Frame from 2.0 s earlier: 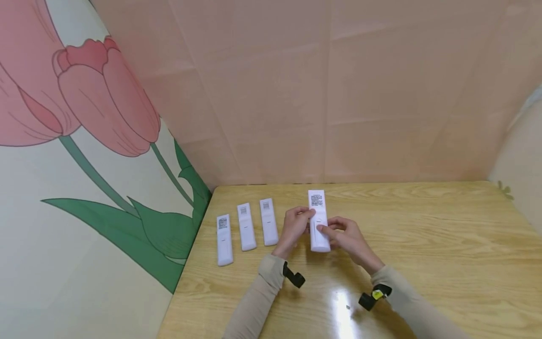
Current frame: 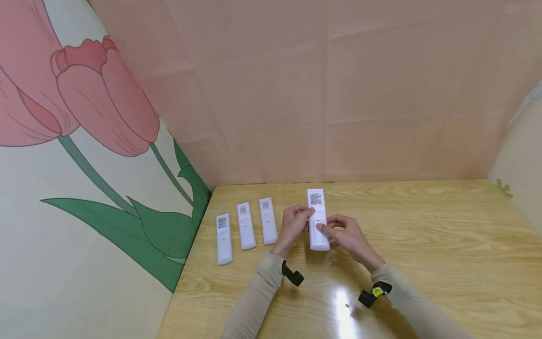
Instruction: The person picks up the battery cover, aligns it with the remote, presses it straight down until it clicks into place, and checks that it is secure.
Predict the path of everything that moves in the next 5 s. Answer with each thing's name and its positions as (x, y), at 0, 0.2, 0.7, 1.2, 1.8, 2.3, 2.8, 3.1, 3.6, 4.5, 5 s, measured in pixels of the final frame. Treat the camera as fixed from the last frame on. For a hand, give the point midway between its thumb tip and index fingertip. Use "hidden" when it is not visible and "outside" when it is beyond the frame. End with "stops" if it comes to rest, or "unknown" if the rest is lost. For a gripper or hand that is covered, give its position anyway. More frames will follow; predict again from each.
white remote control: (318, 219) (318, 219) (317, 220) (317, 220) (317, 219) (311, 217) (305, 216) (304, 217) (302, 217) (298, 217) (295, 218)
white battery cover: (319, 232) (319, 231) (319, 232) (319, 231) (318, 231) (311, 228) (306, 227) (306, 228) (303, 228) (299, 228) (297, 228)
left hand: (324, 209) (324, 209) (323, 209) (323, 209) (323, 209) (316, 206) (311, 205) (309, 207) (306, 208) (303, 211) (301, 213)
right hand: (330, 225) (330, 225) (330, 225) (330, 225) (329, 224) (325, 225) (322, 228) (321, 229) (318, 230) (314, 229) (312, 230)

